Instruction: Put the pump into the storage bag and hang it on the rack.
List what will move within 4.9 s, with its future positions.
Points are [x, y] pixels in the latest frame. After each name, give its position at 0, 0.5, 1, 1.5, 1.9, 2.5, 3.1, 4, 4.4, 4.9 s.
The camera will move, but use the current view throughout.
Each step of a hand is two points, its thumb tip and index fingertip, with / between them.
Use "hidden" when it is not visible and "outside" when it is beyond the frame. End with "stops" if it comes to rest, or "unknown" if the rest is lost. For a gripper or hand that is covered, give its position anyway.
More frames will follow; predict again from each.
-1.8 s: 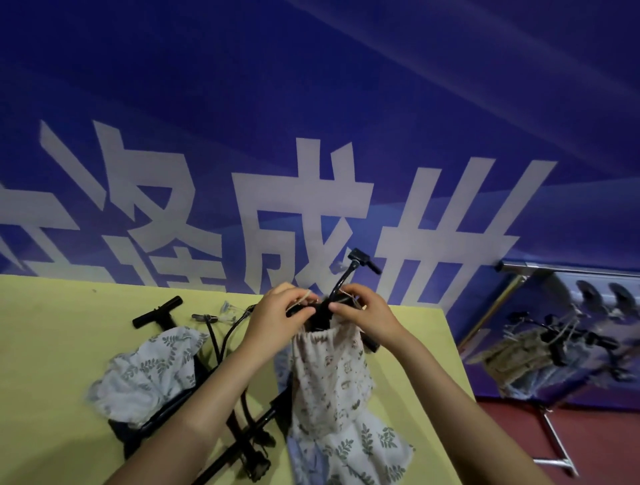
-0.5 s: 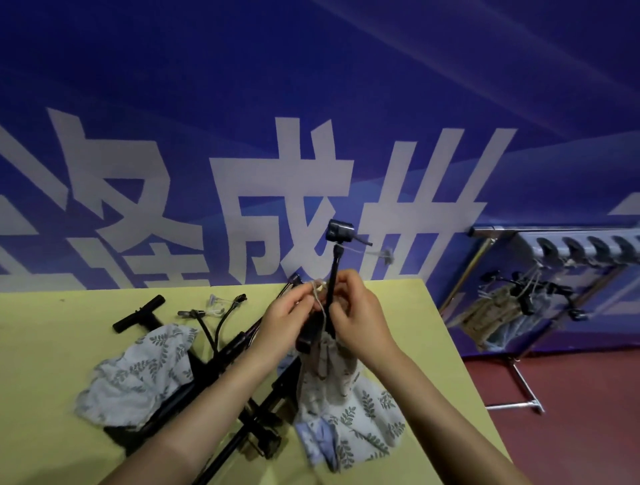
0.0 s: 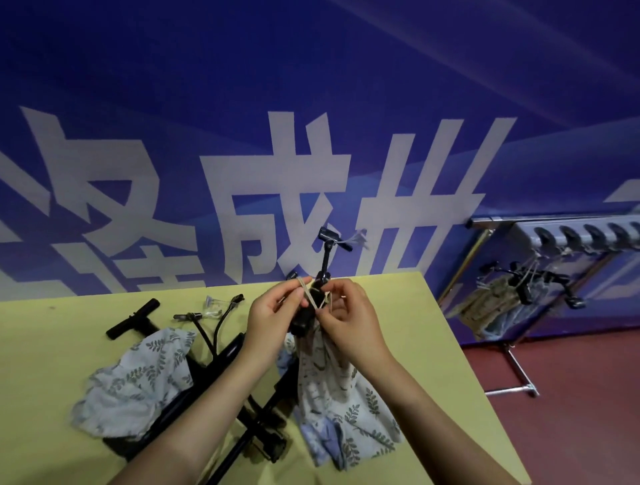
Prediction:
beige patterned drawstring bag with pump inside: [324, 360] [339, 358] [358, 350] [489, 312] [530, 334] [571, 327] [535, 312] [541, 309] stops
black T-handle pump: [262, 415] [262, 415] [262, 415] [262, 415] [262, 415] [262, 415] [262, 415] [262, 415] [262, 415] [337, 362]
left hand: [301, 288]/[311, 275] [332, 287]/[335, 267] [394, 269]/[394, 269] [543, 238]/[530, 232] [571, 259]/[564, 260] [637, 260]/[627, 265] [586, 251]/[580, 259] [563, 242]/[567, 239] [479, 290]/[490, 289] [324, 373]/[312, 378]
right hand: [321, 308]/[320, 290] [349, 301]/[355, 311] [416, 274]/[415, 280] [563, 231]/[559, 236] [594, 248]/[609, 255] outside [594, 256]/[600, 261] [602, 256]/[599, 257] [503, 305]/[510, 310] [375, 352]/[377, 360]

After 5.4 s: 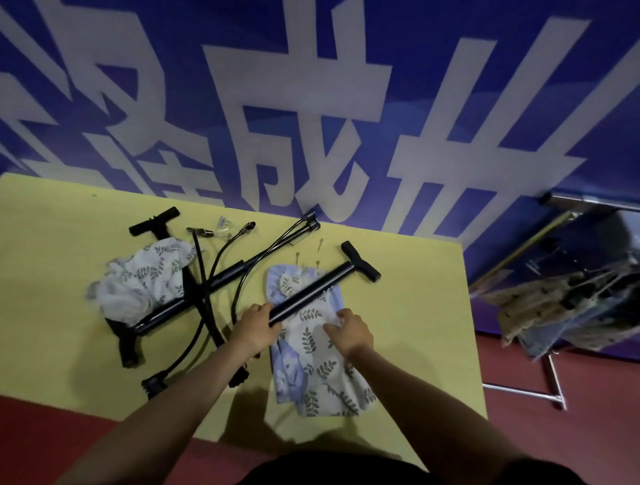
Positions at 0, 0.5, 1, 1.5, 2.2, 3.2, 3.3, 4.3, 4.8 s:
white leaf-print drawstring bag: [325, 360] [322, 348] [329, 330] [398, 329] [399, 311] [253, 282] [242, 257] stops
black T-handle pump: [272, 317] [285, 310] [275, 300] [279, 308] [257, 327] stops
left hand: [280, 320]/[274, 304] [293, 315]/[285, 303] [277, 305]/[271, 302] [287, 311]/[282, 304] [350, 289]/[353, 281] [240, 243]/[253, 242] [221, 215]/[255, 217] [200, 219]/[229, 216] [218, 219]/[242, 215]
right hand: [324, 323]/[337, 316] [317, 304]/[324, 315] [342, 289]/[350, 307] [398, 294]/[398, 308] [413, 297]/[391, 285] [336, 255]/[329, 278] [334, 266]/[319, 272] [315, 250]/[299, 248] [315, 265]/[304, 258]

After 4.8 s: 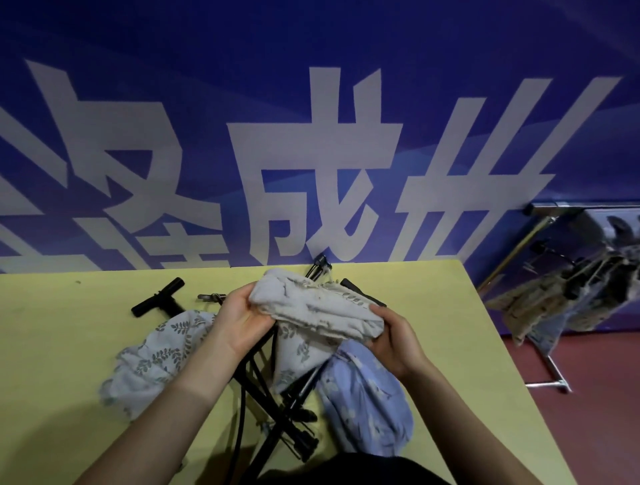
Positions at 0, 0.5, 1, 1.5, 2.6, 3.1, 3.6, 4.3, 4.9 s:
white leaf-print drawstring bag: [312, 318] [275, 323] [277, 330] [277, 333] [282, 399] [339, 381] [374, 385] [373, 375] [373, 375]
black T-handle pump: [240, 375] [240, 375] [240, 375] [240, 375] [240, 375] [240, 375] [240, 375] [222, 360] [206, 311]
small metal inflation needle: [320, 305] [320, 305] [319, 302] [305, 287] hidden hidden hidden hidden hidden
left hand: [283, 286]/[292, 276] [254, 286]/[280, 296] [260, 298]/[269, 308] [257, 303]/[262, 305] [249, 369]/[268, 363] [282, 336]/[306, 331] [300, 340]/[304, 339] [209, 335]/[200, 355] [174, 352]/[172, 372]
right hand: [367, 310]/[349, 305] [331, 309]/[335, 316] [323, 303]/[327, 305] [313, 281]/[310, 288] [305, 385]/[309, 398] [355, 387]/[369, 392] [387, 341]/[390, 351] [253, 384]/[260, 415] [252, 355]/[255, 371]

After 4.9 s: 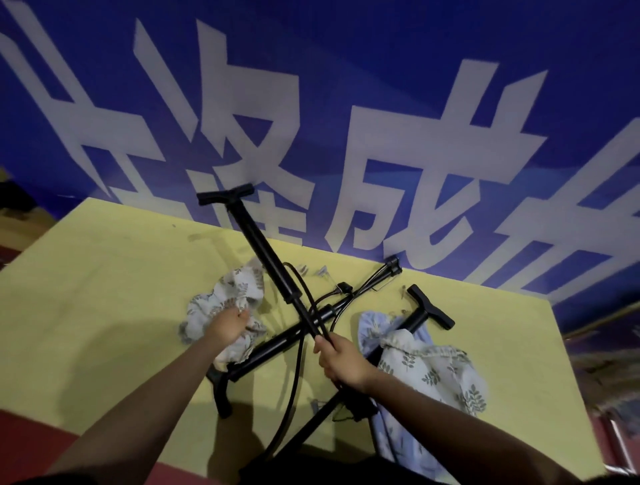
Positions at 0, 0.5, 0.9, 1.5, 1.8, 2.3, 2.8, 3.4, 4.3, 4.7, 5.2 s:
white leaf-print drawstring bag: [222, 312] [238, 308] stops
black T-handle pump: [282, 282] [280, 258] [273, 231] [285, 226] [306, 228] [306, 235] [318, 242] [317, 252] [296, 278] [325, 321] [339, 337]
left hand: [244, 310]/[240, 328] [283, 239]/[294, 249] [266, 218]/[283, 225] [263, 203]/[278, 215] [294, 200]/[298, 208] [303, 214]/[310, 225] [332, 234]/[336, 243] [330, 243]/[333, 247] [317, 274]/[323, 273] [354, 303]/[362, 314] [389, 312]/[383, 335]
right hand: [317, 336]/[317, 352] [357, 330]/[362, 344] [398, 333]/[401, 326] [451, 313]/[438, 315] [452, 322]/[439, 334] [446, 325]/[429, 335] [427, 316]/[413, 322] [378, 306]/[358, 314] [424, 190]/[418, 194] [438, 207]/[420, 221] [475, 226]/[460, 246]

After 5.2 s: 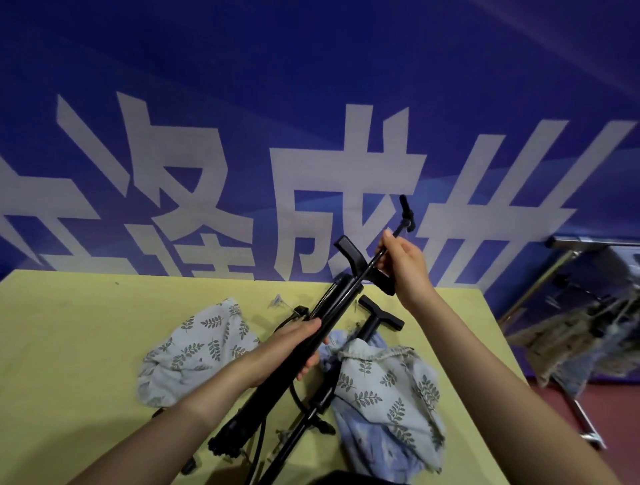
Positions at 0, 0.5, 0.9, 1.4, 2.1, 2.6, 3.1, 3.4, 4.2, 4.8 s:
black T-handle pump: [295, 358] [302, 364] [292, 382] [291, 371] [382, 367] [426, 352] [428, 329] [431, 328] [459, 307] [439, 305]
left hand: [325, 318]/[327, 342] [332, 341]/[330, 355] [329, 339]/[334, 372] [327, 335]/[326, 362] [394, 325]/[404, 335] [384, 328]/[390, 337] [392, 339]/[402, 357] [392, 336]/[403, 351] [347, 341]/[340, 349] [367, 349]/[371, 344]
right hand: [384, 232]/[376, 250] [364, 263]/[359, 275] [363, 296]/[363, 308] [369, 319]/[367, 329] [420, 315]/[402, 325] [451, 311]/[452, 319] [459, 296]/[451, 298] [432, 309]/[427, 313] [446, 308]/[445, 310] [422, 310]/[421, 310]

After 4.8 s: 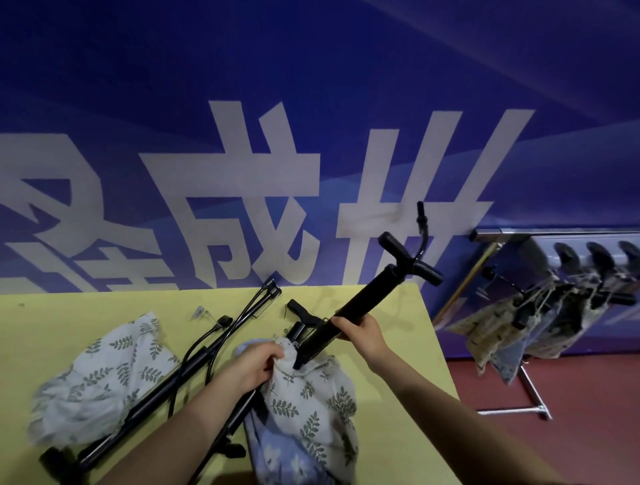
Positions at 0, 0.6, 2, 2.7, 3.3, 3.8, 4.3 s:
white leaf-print drawstring bag: [312, 400] [322, 399] [275, 402] [278, 391] [292, 418] [294, 425] [300, 401]
black T-handle pump: [352, 312] [371, 350] [343, 347] [336, 328] [278, 355] stops
left hand: [278, 364]/[285, 357] [297, 346]/[306, 345] [308, 324]/[316, 324] [282, 324]/[303, 328] [243, 292]/[269, 302] [272, 288]/[278, 295] [261, 298]/[260, 299]
right hand: [333, 320]/[335, 319] [350, 361]/[347, 354] [310, 365]/[310, 362] [296, 342]/[293, 345] [274, 394]/[292, 382] [292, 377]/[283, 399] [326, 362]/[322, 356]

